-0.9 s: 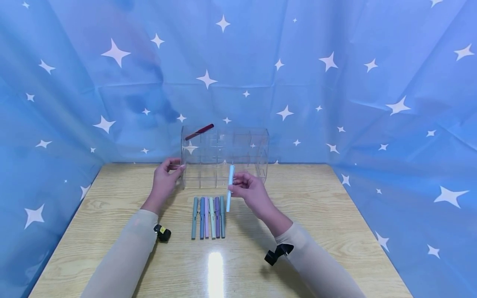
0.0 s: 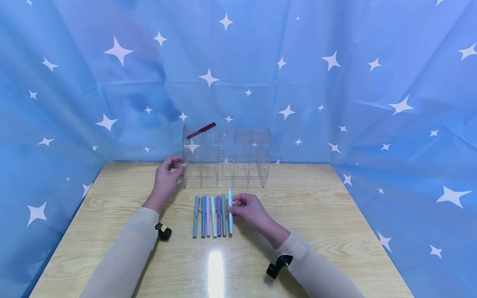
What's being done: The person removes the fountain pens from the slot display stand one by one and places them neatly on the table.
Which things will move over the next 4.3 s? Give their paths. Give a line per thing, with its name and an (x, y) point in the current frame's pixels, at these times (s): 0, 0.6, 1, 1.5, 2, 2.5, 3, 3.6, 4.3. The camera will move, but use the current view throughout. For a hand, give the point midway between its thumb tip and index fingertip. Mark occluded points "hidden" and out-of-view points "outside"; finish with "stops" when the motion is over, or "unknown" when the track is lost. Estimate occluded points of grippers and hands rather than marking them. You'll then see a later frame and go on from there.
right hand: (235, 206) (234, 211) (233, 211) (234, 211) (235, 211) (238, 191) (230, 148) (217, 129) (206, 129)

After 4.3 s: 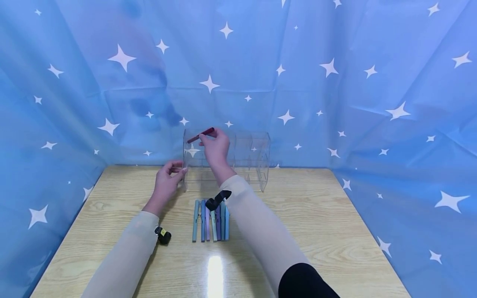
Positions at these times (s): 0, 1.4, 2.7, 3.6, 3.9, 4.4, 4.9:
dark red fountain pen: (200, 135) (214, 124) (228, 159) (234, 183) (238, 194) (239, 206) (237, 211)
right hand: (206, 133) (221, 120) (233, 150) (236, 174) (239, 185) (242, 196) (240, 201)

